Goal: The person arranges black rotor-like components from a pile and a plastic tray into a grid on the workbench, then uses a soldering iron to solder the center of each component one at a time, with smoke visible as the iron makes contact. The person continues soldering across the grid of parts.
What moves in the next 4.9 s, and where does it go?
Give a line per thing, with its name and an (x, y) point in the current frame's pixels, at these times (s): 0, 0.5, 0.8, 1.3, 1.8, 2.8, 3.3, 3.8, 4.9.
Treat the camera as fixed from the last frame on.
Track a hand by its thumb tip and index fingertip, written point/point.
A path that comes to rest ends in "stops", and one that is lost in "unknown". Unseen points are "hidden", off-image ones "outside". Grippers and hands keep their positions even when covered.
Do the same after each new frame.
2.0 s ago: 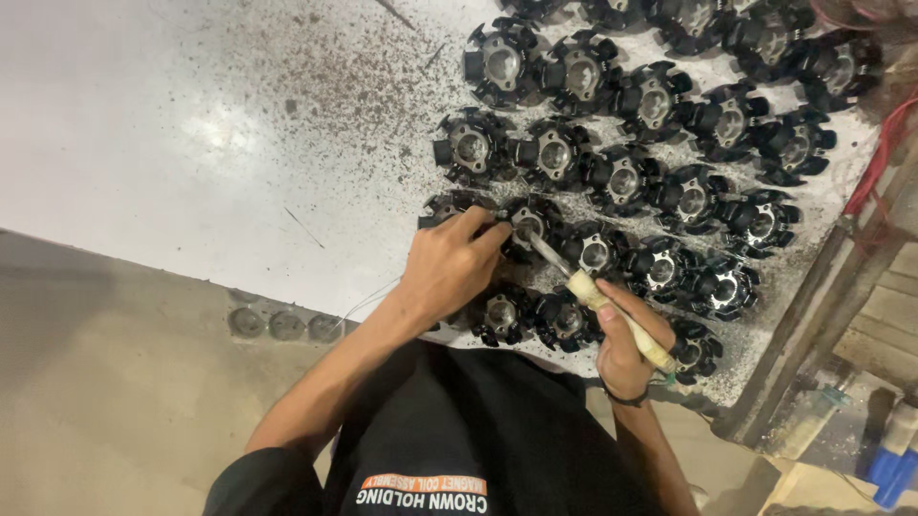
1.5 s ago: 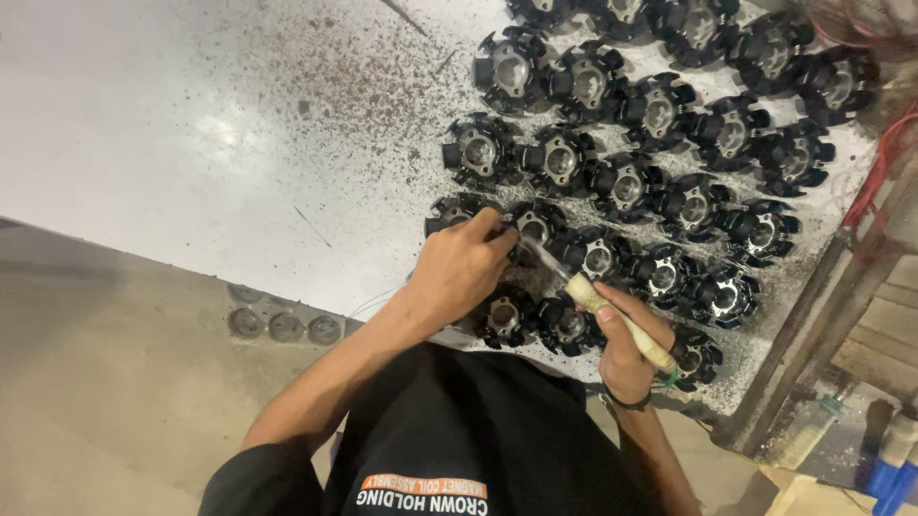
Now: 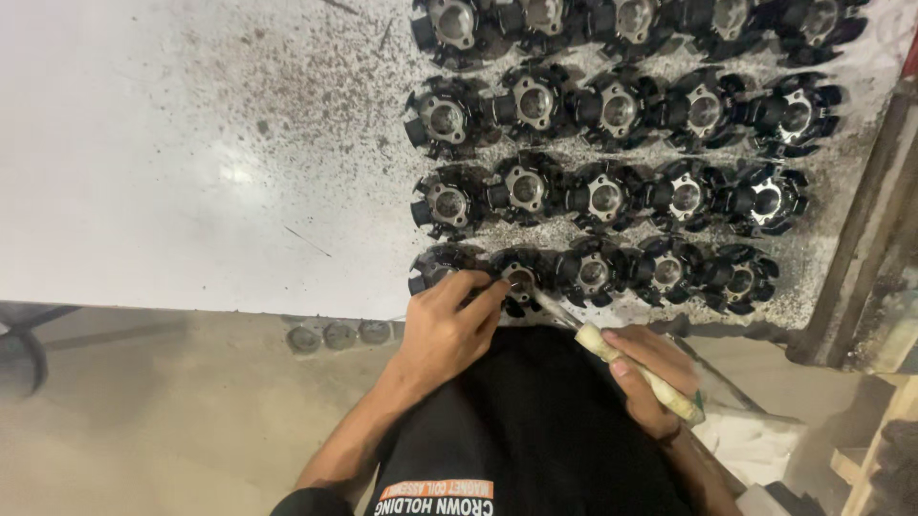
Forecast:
soldering iron with cream handle: (601, 345) (594, 341) (593, 341) (594, 344) (700, 327) (643, 351) (648, 355) (663, 362) (656, 283)
thin solder wire: (511, 284) (500, 287) (503, 288) (504, 287) (490, 275) (455, 310) (456, 313) (458, 311) (568, 214)
left hand: (493, 304)/(505, 281) (494, 314)/(501, 287) (487, 314)/(499, 287) (489, 311)/(496, 287) (489, 290)/(501, 268) (552, 303)/(570, 276) (550, 306)/(565, 279) (553, 308)/(573, 273) (562, 235)/(574, 213)
right hand: (622, 361)/(615, 334) (613, 351)/(600, 327) (609, 356)/(600, 331) (614, 355)/(605, 328) (728, 352)/(718, 322) (674, 373)/(661, 343) (679, 379)/(673, 346) (705, 383)/(697, 357) (686, 303)/(678, 271)

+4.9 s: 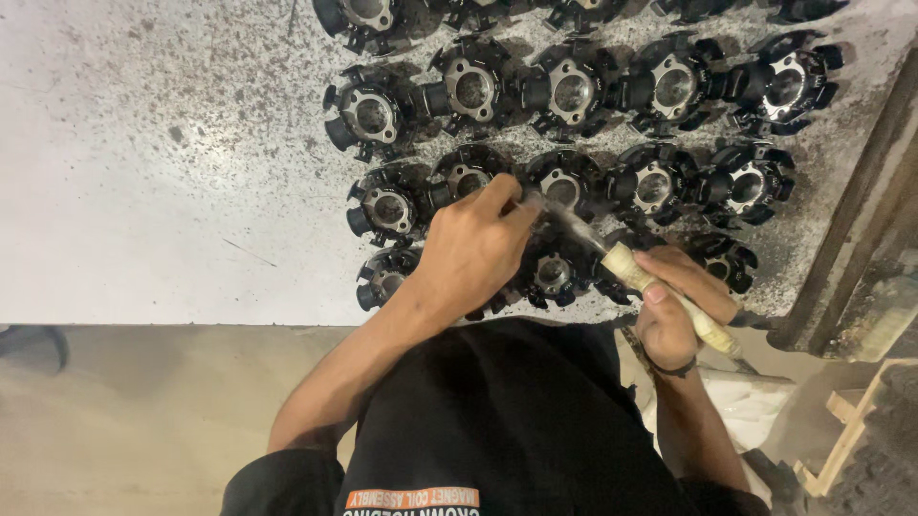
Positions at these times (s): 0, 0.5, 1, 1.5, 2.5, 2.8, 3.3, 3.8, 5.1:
soldering iron with cream handle: (628, 269) (645, 264) (712, 243) (645, 171) (651, 166) (648, 169) (677, 31) (675, 33) outside
thin solder wire: (528, 202) (419, 276) (476, 212) (538, 140) (552, 92) (557, 78) (482, 61) (410, 44) hidden
left hand: (522, 226)/(534, 201) (521, 229)/(534, 199) (519, 226)/(536, 189) (510, 115)/(539, 84) (531, 113)/(537, 100) (532, 110)/(542, 88) outside outside outside
right hand: (658, 292)/(652, 257) (671, 294)/(660, 257) (749, 271)/(737, 238) (676, 187)/(670, 162) (681, 185)/(674, 159) (680, 187)/(671, 160) (712, 39)/(702, 15) (711, 41)/(695, 12) outside

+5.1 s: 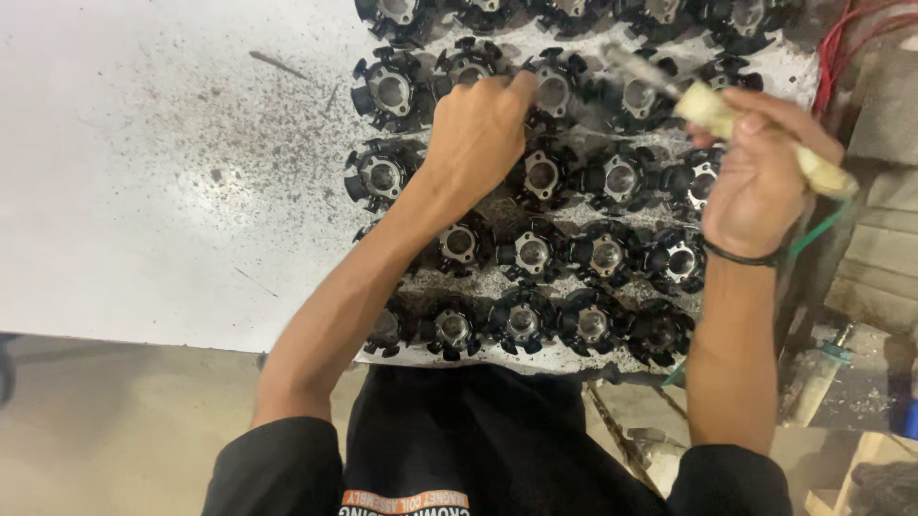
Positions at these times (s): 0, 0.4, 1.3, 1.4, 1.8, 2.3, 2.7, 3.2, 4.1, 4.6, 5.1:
soldering iron with cream handle: (713, 112) (638, 40) (643, 42) (638, 42) (639, 39) (717, 59) (710, 62) (707, 67) (729, 67) (688, 160) (686, 159)
thin solder wire: hidden hidden hidden hidden hidden hidden outside outside outside (608, 91) (602, 70)
left hand: (526, 96)/(536, 76) outside outside outside outside outside outside outside outside (583, 99)/(601, 83) (589, 100)/(602, 90)
right hand: (734, 119)/(725, 98) (662, 42)/(653, 23) (668, 46)/(656, 28) (668, 46)/(658, 27) (683, 40)/(671, 20) (746, 67)/(738, 47) (735, 71)/(727, 52) (735, 73)/(725, 56) (772, 74)/(761, 55) (714, 171)/(705, 151) (714, 167)/(706, 148)

